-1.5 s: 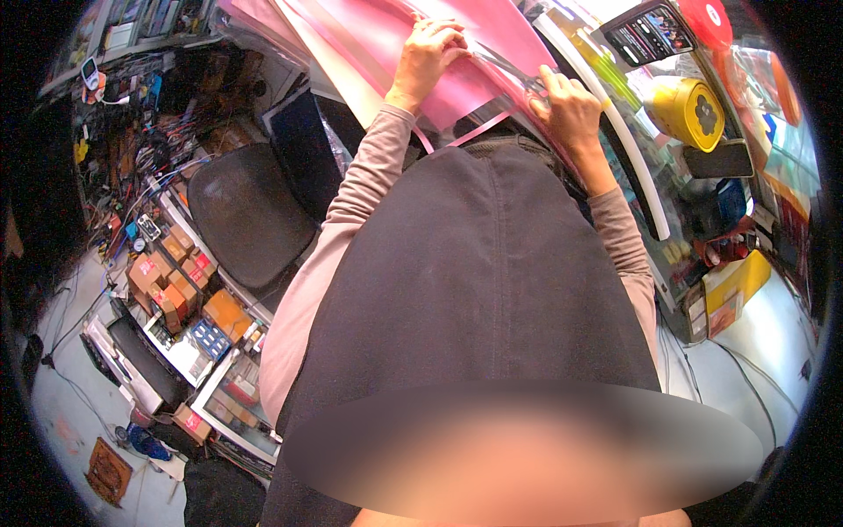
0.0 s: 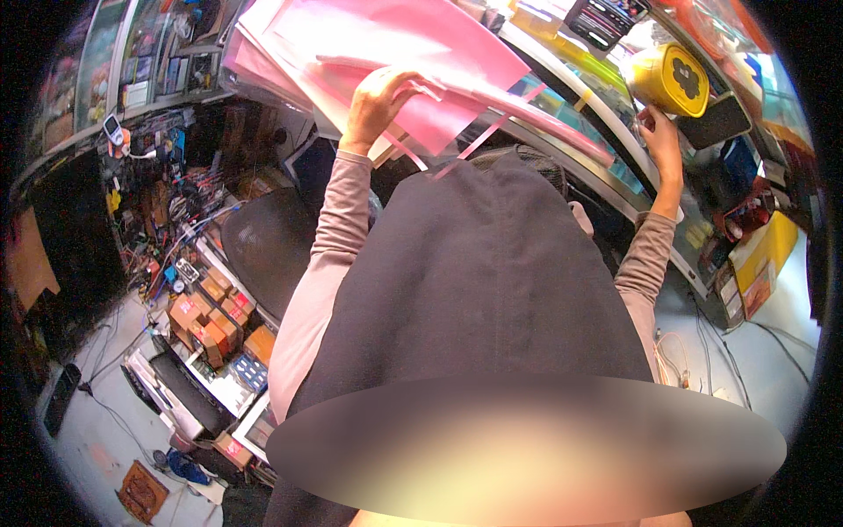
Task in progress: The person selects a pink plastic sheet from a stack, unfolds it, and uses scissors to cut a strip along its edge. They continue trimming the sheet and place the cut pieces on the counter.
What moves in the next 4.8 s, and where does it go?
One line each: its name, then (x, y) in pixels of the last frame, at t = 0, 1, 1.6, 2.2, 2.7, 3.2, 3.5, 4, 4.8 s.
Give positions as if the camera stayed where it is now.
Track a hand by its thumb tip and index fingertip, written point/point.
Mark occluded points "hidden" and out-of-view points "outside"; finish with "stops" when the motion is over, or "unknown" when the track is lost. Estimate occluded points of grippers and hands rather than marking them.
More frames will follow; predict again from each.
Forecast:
folded pink plastic sheet: (464, 90) (423, 81) (396, 86) (414, 91) (440, 104) (441, 98) (433, 87) (417, 74) (410, 76)
metal scissors: (635, 116) (613, 104) (613, 104) (613, 104) (629, 107) (639, 110) (648, 121) (424, 71) (407, 64)
left hand: (417, 92)/(418, 73) (368, 57)/(371, 56) (315, 78)/(329, 60) (321, 80)/(342, 58) (342, 78)/(360, 66) (348, 73)/(361, 64) (372, 64)/(367, 54) stops
right hand: (637, 123)/(642, 114) (493, 98)/(486, 77) (469, 112)/(455, 91) (478, 115)/(470, 100) (587, 98)/(588, 96) (641, 123)/(654, 111) (651, 133)/(658, 115) (473, 88)/(463, 46) (455, 76)/(436, 34)

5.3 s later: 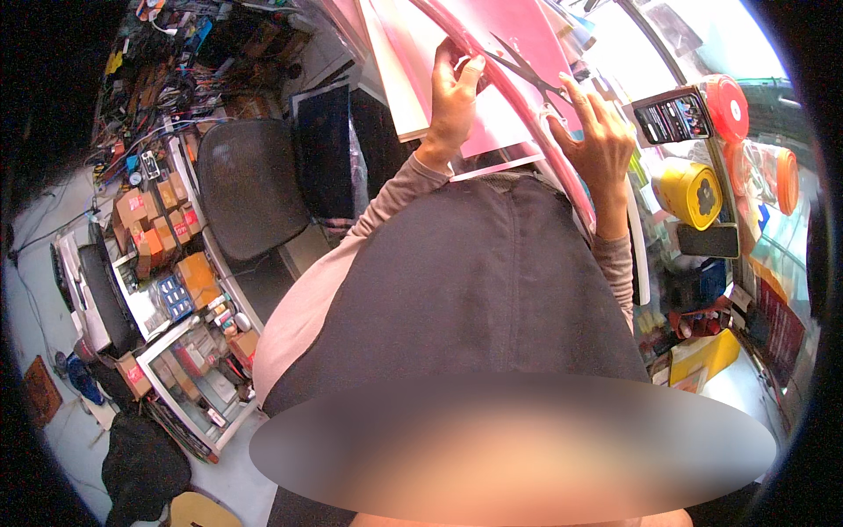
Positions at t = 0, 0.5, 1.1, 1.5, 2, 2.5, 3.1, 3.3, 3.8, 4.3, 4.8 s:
folded pink plastic sheet: (501, 80) (497, 73) (500, 77) (519, 110) (523, 105) (530, 121) (525, 114) (526, 116) (516, 117) stops
metal scissors: (540, 84) (521, 66) (514, 60) (593, 125) (592, 161) (594, 168) (574, 154) (566, 153) (573, 161) (564, 150) (591, 158)
left hand: (477, 55)/(471, 33) (485, 61)/(468, 38) (488, 62)/(471, 40) (487, 57)/(456, 29) (516, 113)/(529, 91) (529, 122)/(536, 115) (524, 139)/(525, 135) (524, 129)/(531, 117) (504, 109)/(517, 104) (500, 112)/(508, 104) (513, 120)/(533, 107)
right hand: (550, 115)/(563, 76) (530, 95)/(547, 55) (529, 84)/(537, 52) (580, 132)/(589, 114) (586, 184)/(596, 166) (593, 190)/(603, 167) (576, 177)/(589, 153) (567, 178)/(580, 156) (572, 187)/(584, 167) (564, 176)/(577, 155) (590, 186)/(602, 158)

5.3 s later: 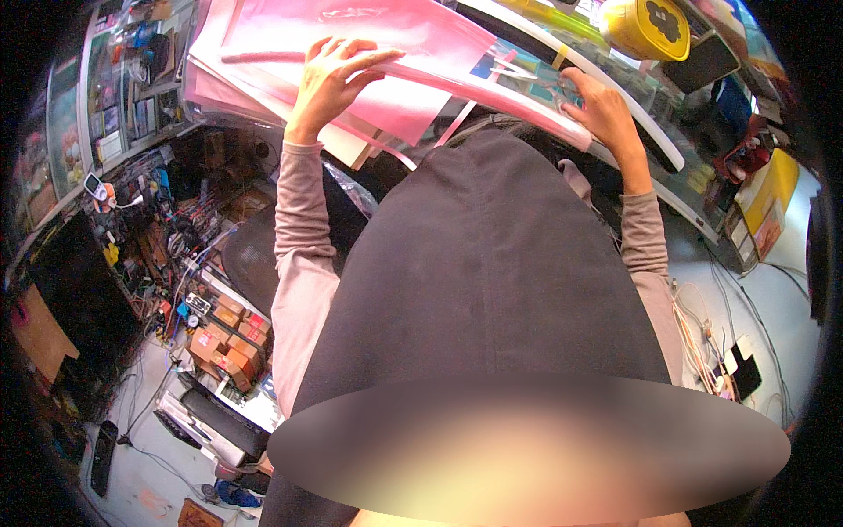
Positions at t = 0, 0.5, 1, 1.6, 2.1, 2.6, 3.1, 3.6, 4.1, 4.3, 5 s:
folded pink plastic sheet: (419, 71) (431, 75) (432, 65) (421, 64) (437, 71) (407, 79) (411, 76) (412, 81) (395, 66) (310, 114) (150, 161)
metal scissors: (545, 80) hidden hidden hidden hidden (546, 98) (546, 98) (567, 117) (578, 89) (522, 60) (219, 157)
left hand: (382, 74)/(397, 51) (366, 82)/(382, 66) (411, 74)/(416, 49) (406, 66)/(405, 48) (420, 64)/(403, 53) (403, 83)/(385, 54) (444, 93)/(441, 87) (442, 96)/(439, 90) (366, 51)/(363, 50) (219, 101)/(227, 89) (125, 119)/(143, 117)
right hand: (567, 104)/(567, 74) (585, 122)/(589, 104) (484, 82)/(487, 56) (467, 81)/(463, 69) (470, 102)/(462, 88) (550, 95)/(552, 82) (557, 114)/(561, 96) (580, 131)/(586, 111) (585, 107)/(585, 89) (533, 81)/(526, 54) (291, 148)/(294, 97)

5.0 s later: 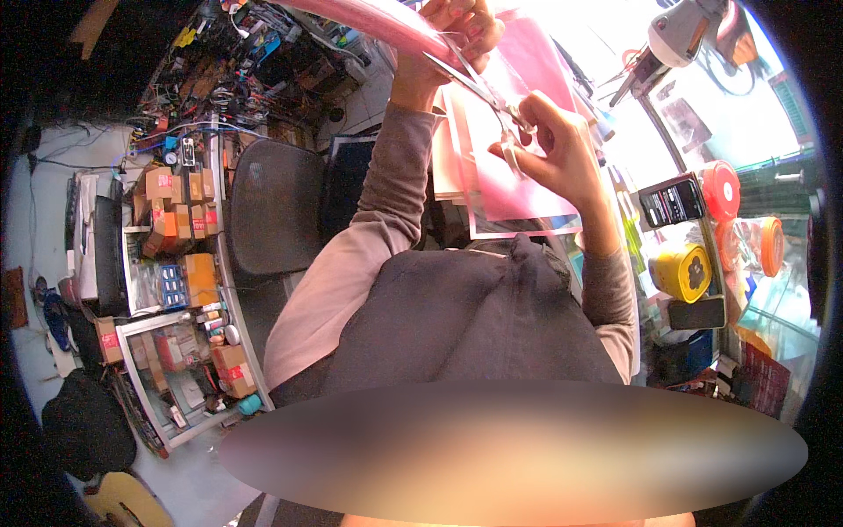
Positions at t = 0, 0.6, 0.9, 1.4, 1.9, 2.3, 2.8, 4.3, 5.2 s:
folded pink plastic sheet: (402, 26) (423, 15) (443, 13) (530, 113) (534, 156) (533, 172) (535, 179) stops
metal scissors: (490, 100) (493, 78) (503, 99) (607, 260) (600, 279) (595, 271) (583, 264) (609, 267) (609, 267)
left hand: outside/(444, 7) outside/(476, 6) outside/(452, 20) (516, 43)/(519, 45) (550, 201)/(551, 184) (545, 223)/(549, 208) (545, 245)/(555, 239) (561, 256)/(564, 252) (560, 257)/(562, 253)
right hand: (493, 146)/(528, 128) (495, 99)/(514, 80) (515, 134)/(533, 116) (597, 270)/(606, 279) (589, 290)/(602, 294) (583, 280)/(596, 282) (570, 276)/(578, 277) (624, 249)/(637, 245) (643, 238)/(667, 229)

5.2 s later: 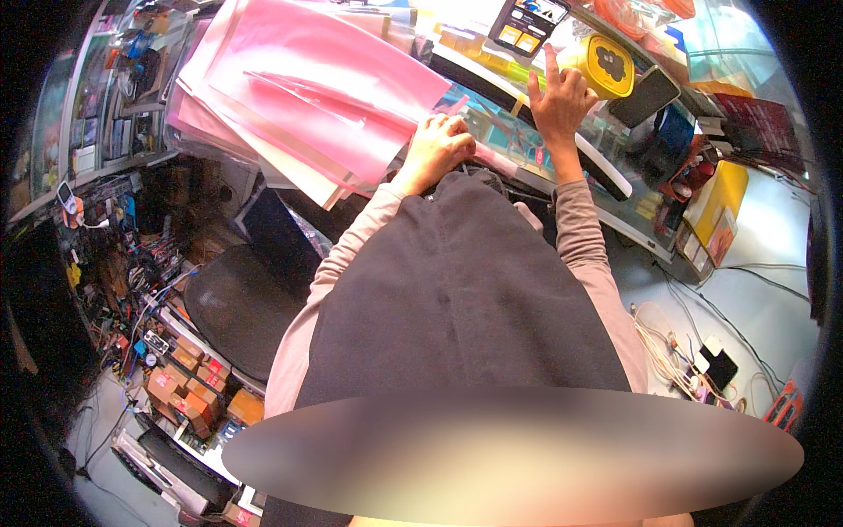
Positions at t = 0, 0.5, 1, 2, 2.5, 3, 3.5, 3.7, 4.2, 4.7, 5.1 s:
right hand: (531, 73)/(546, 46) (538, 65)/(552, 38) (533, 58)/(549, 31) (521, 81)/(524, 59) (512, 80)/(519, 53) (521, 75)/(530, 49) (548, 51)/(561, 42) (533, 47)/(553, 19) (520, 78)/(526, 54) (523, 128)/(523, 114) (523, 153)/(528, 140)

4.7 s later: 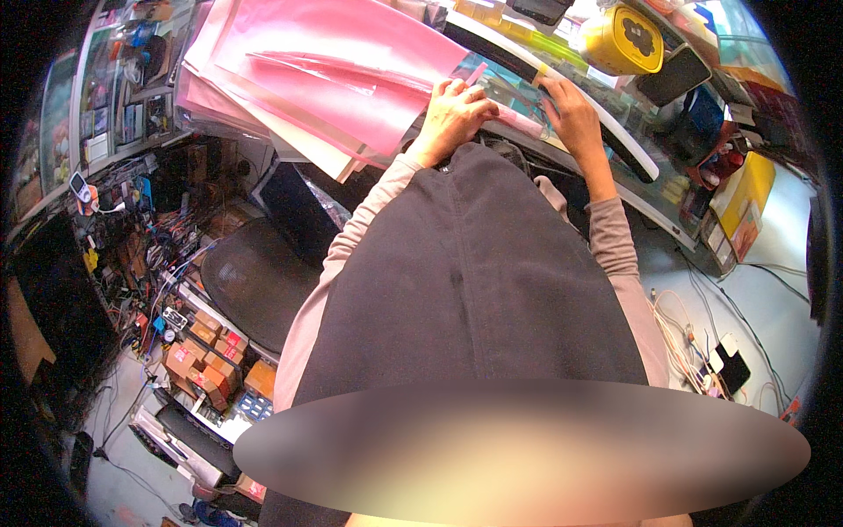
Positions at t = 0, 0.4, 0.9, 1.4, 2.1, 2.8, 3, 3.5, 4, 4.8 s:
right hand: (546, 100)/(545, 85) (546, 127)/(551, 112) (543, 124)/(553, 115) (548, 66)/(556, 46) (533, 53)/(546, 18) (531, 56)/(546, 20) (532, 58)/(546, 23) (531, 54)/(546, 21) stops

